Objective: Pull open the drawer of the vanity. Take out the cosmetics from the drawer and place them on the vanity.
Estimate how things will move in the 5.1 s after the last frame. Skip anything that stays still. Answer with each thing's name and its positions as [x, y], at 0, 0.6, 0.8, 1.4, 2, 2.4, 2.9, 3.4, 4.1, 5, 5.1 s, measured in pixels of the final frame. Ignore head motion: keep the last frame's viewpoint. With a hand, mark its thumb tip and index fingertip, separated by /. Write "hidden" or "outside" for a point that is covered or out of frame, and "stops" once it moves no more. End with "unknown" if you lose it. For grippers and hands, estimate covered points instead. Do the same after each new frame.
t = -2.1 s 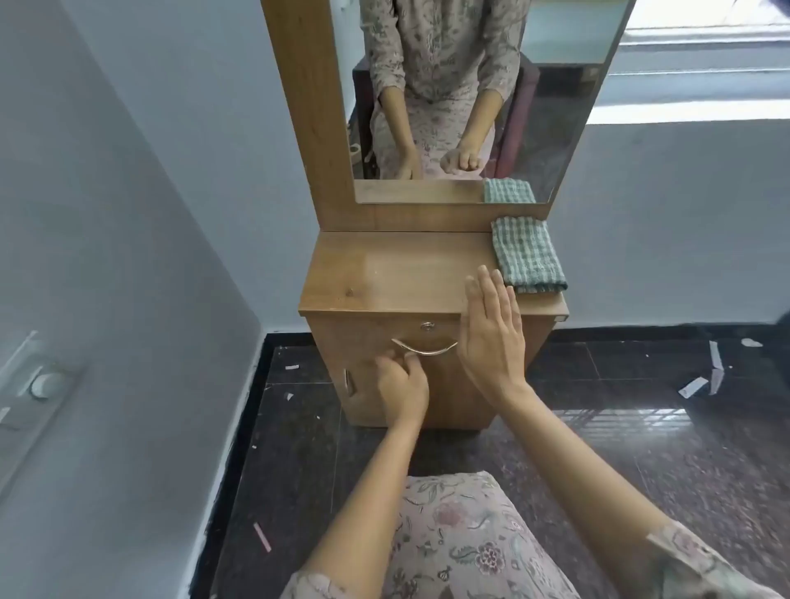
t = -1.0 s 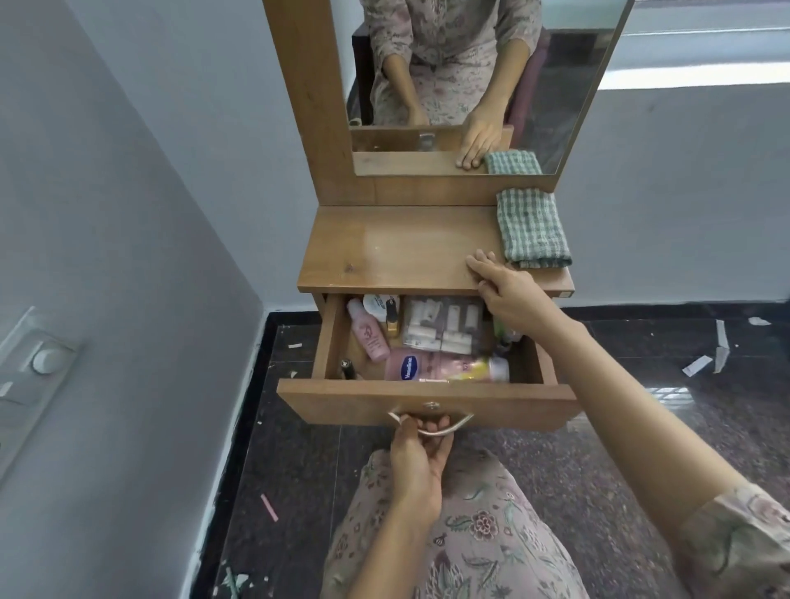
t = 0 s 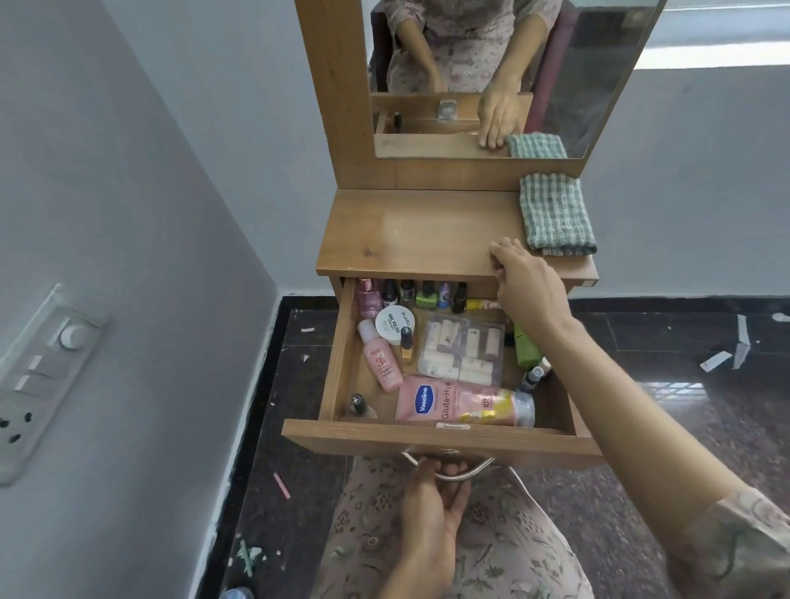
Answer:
gold nail polish with black cap: [406, 345] [406, 345] [398, 321] [354, 196] [350, 187] [350, 177] stops
beige nail polish with black cap: [360, 406] [360, 406] [360, 406] [360, 406] [360, 406] [358, 400] [358, 384] [333, 276] [347, 185] [340, 177] [340, 177]
pink perfume bottle with metallic cap: [368, 300] [368, 300] [368, 300] [368, 300] [368, 300] [365, 301] [362, 303] [378, 276] [384, 170] [376, 139] [376, 139]
left hand: [435, 463]/[449, 463] [382, 456]/[379, 454] [344, 432]/[337, 433] [331, 312]/[321, 306] [357, 385]/[349, 354] [357, 397]/[360, 379] [371, 381]/[359, 370] [336, 279]/[335, 271] [338, 179]/[342, 173] [389, 294]/[375, 293] [391, 290]/[377, 287]
right hand: [509, 265]/[494, 242] [410, 340]/[399, 333] [399, 307]/[394, 295] [356, 182]/[347, 168] [353, 172]/[350, 151] [368, 300]/[352, 292] [376, 293]/[370, 284] [395, 277]/[394, 264] [380, 163]/[387, 154] [437, 306]/[459, 287] [438, 301]/[459, 288]

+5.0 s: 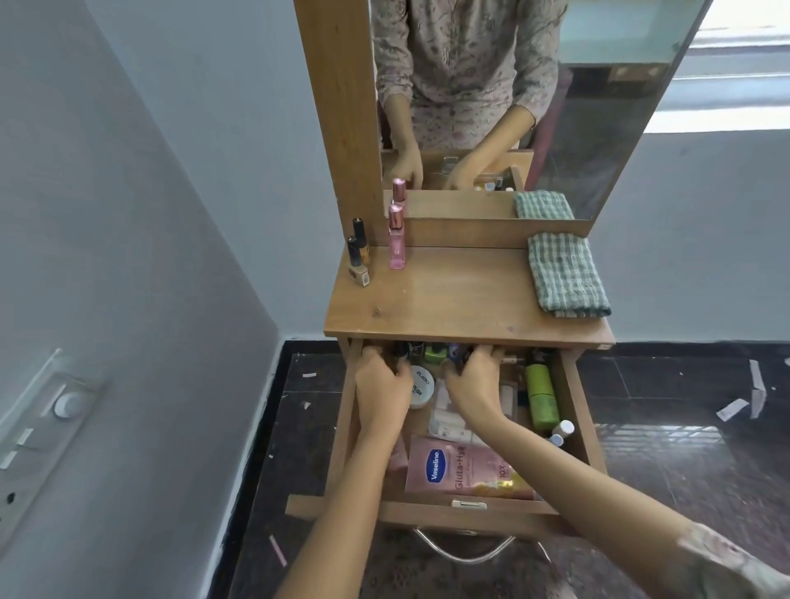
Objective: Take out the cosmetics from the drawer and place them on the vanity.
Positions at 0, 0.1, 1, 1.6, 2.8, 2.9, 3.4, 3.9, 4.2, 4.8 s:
small black bottle with white label: [400, 352] [401, 352] [383, 360] [383, 254] [389, 269] stops
pink and blue lip balm: [453, 353] [454, 354] [466, 362] [412, 263] [402, 255] stops
clear nail polish with black cap: [416, 351] [416, 351] [416, 351] [416, 351] [416, 351] [416, 351] [414, 352] [412, 357] [401, 350] [401, 272]
green nail polish with black cap: [434, 353] [434, 353] [434, 353] [434, 353] [434, 353] [434, 353] [434, 352] [436, 361] [438, 353] [424, 244]
left hand: [398, 356]/[384, 353] [400, 350]/[386, 347] [392, 361]/[387, 350] [392, 255]/[385, 245] [410, 356]/[409, 368] [410, 366]/[402, 366] [418, 354]/[407, 355] [420, 359]/[411, 346] [415, 356]/[404, 341] [408, 266]/[390, 263]
right hand: [447, 367]/[469, 346] [448, 361]/[469, 346] [472, 368]/[464, 364] [416, 246]/[417, 253] [434, 381]/[439, 381] [446, 373]/[446, 375] [432, 350]/[439, 355] [447, 363]/[442, 351] [445, 352]/[448, 343] [428, 237]/[430, 235]

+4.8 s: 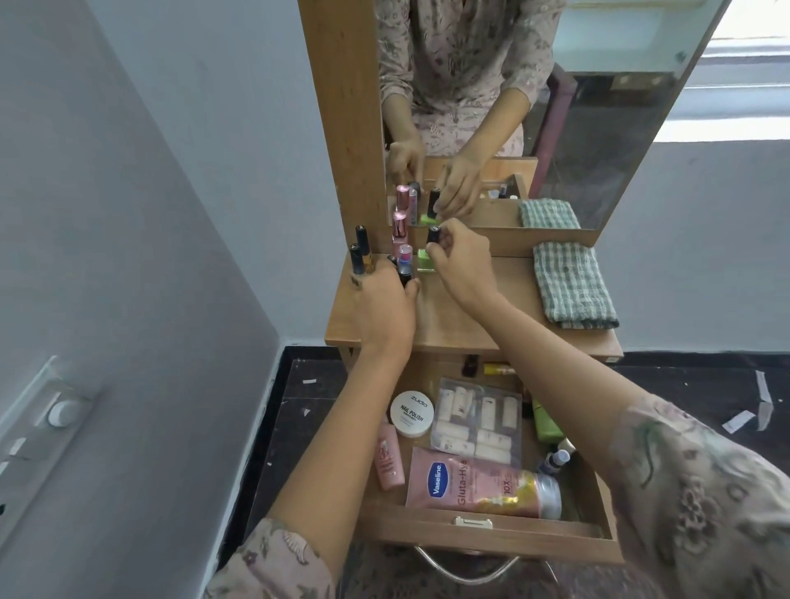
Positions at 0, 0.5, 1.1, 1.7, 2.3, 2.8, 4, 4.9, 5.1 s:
dark red nail polish: [470, 366] [470, 366] [470, 366] [471, 367] [465, 292] [438, 274] stops
pink bottle with pale cap: [389, 457] [389, 457] [389, 457] hidden hidden [378, 413] [363, 270] stops
round white jar: [412, 413] [412, 413] [412, 413] [412, 413] [412, 413] [412, 413] [411, 417] [414, 343] [402, 324]
left hand: [412, 275]/[394, 271] [418, 281]/[390, 265] [409, 371]/[396, 374] [414, 398]/[401, 388] [381, 420]/[377, 410] [395, 436]/[375, 406] [380, 280]/[344, 271] [378, 297]/[347, 280] [376, 294]/[353, 282]
right hand: [432, 245]/[434, 243] [425, 246]/[428, 237] [470, 385]/[479, 379] [470, 356]/[471, 374] [467, 281]/[471, 290] [436, 261]/[443, 261] [407, 406]/[404, 382] [395, 361]/[415, 308] [389, 344]/[409, 296]

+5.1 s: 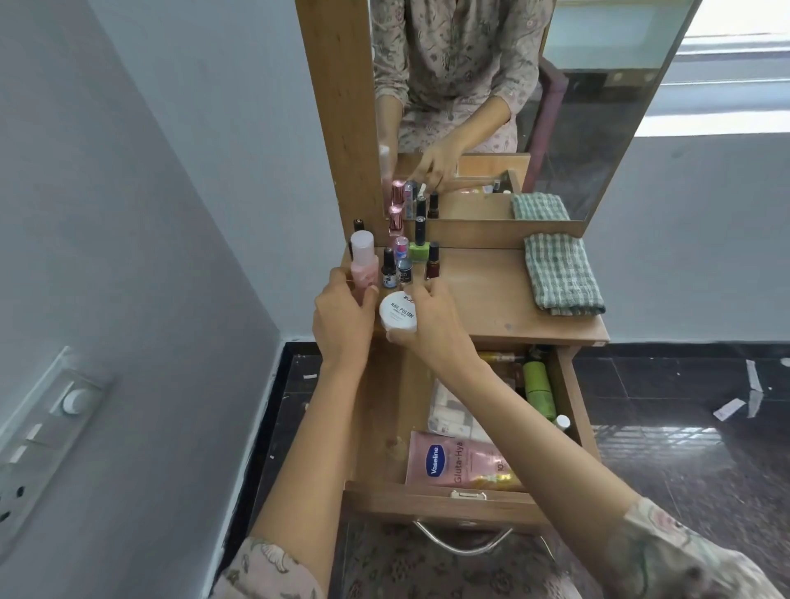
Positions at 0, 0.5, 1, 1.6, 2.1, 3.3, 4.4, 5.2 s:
pink bottle with pale cap: [364, 263] [348, 265] stops
round white jar: [399, 312] [383, 300] stops
clear plastic box of false nails: [454, 415] [454, 415] [454, 415] [475, 401] [491, 342] [474, 280] stops
pink Vaseline tube: [464, 463] [464, 463] [464, 463] [464, 463] [464, 463] [464, 463] [466, 465] [463, 297]
left hand: [373, 284]/[351, 273] [361, 285]/[337, 282] [376, 322]/[349, 333] [451, 396]/[430, 398] [455, 349]/[437, 325] [449, 306]/[443, 292] [411, 386]/[409, 380] [391, 333]/[397, 341]
right hand: [386, 332]/[405, 286] [385, 318]/[392, 297] [494, 392]/[501, 396] [498, 415]/[505, 394] [521, 356]/[525, 330] [503, 308]/[494, 285] [468, 482]/[476, 461] [464, 275]/[464, 292]

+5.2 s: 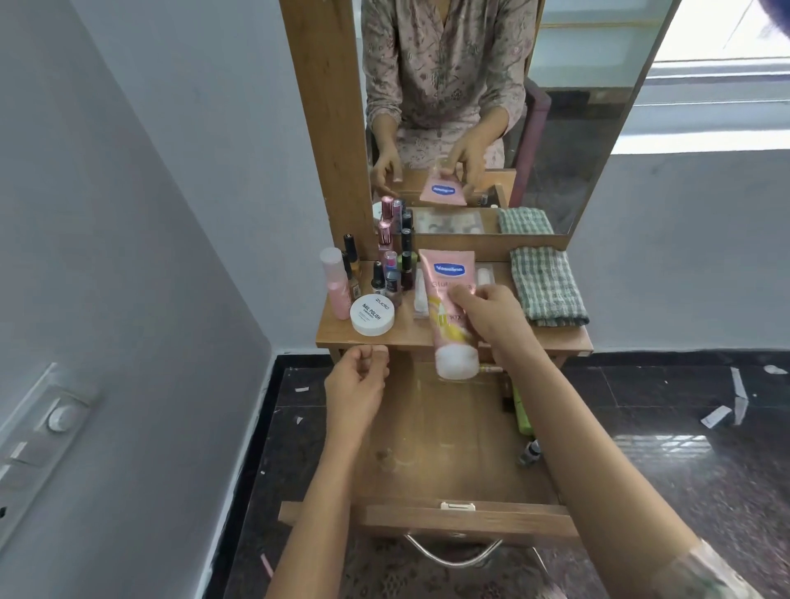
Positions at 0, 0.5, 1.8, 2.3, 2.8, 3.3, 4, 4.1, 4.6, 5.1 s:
pink Vaseline tube: [451, 310] [447, 292] [409, 275] stops
lime green bottle: [522, 413] [522, 413] [522, 413] [522, 413] [506, 401] [493, 391] [458, 259] stops
small peach bottle with black cap: hidden hidden hidden hidden hidden hidden [491, 396] [491, 396] [491, 353] [490, 314]
left hand: [381, 346]/[387, 354] [391, 342]/[394, 348] [392, 352]/[394, 355] [409, 373]/[411, 372] [437, 393]/[437, 395] [425, 388]/[424, 391] stops
right hand: [451, 289]/[452, 305] [454, 268]/[458, 280] [396, 311]/[426, 270] [455, 365]/[458, 370] [521, 381]/[538, 374] [487, 396]/[495, 386] [443, 277]/[453, 251] [440, 274]/[452, 247] [482, 402]/[480, 394] [476, 399]/[490, 380]

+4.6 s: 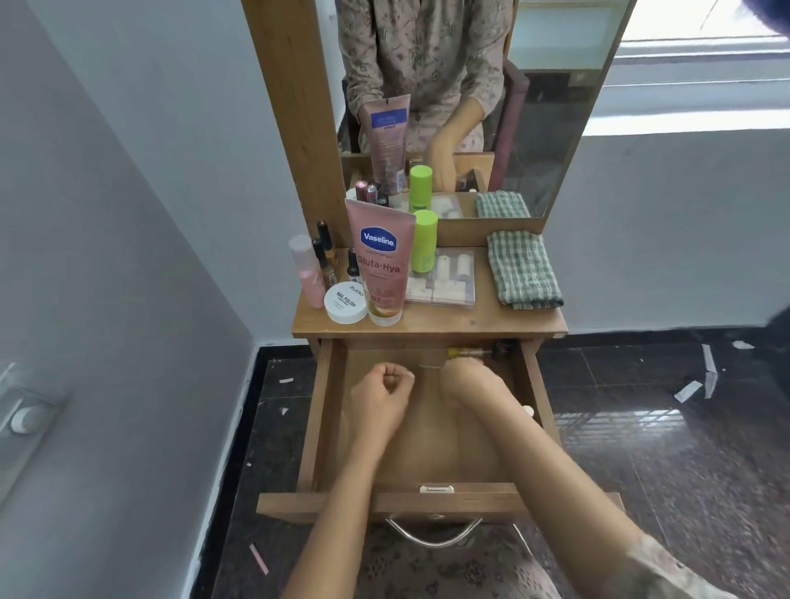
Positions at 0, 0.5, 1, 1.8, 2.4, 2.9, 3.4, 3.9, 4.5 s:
small peach bottle with black cap: [468, 340] [467, 301] [466, 262] stops
yellow lip balm tube: [465, 352] [465, 352] [465, 352] [470, 349] [439, 363] [432, 266] [420, 265] stops
right hand: [460, 386]/[458, 378] [454, 384]/[468, 364] [465, 262]/[473, 269] [459, 360]/[464, 338] [435, 362]/[438, 362] [438, 265]/[434, 254] [417, 259]/[426, 255] [417, 263]/[429, 259] [513, 424]/[505, 406]

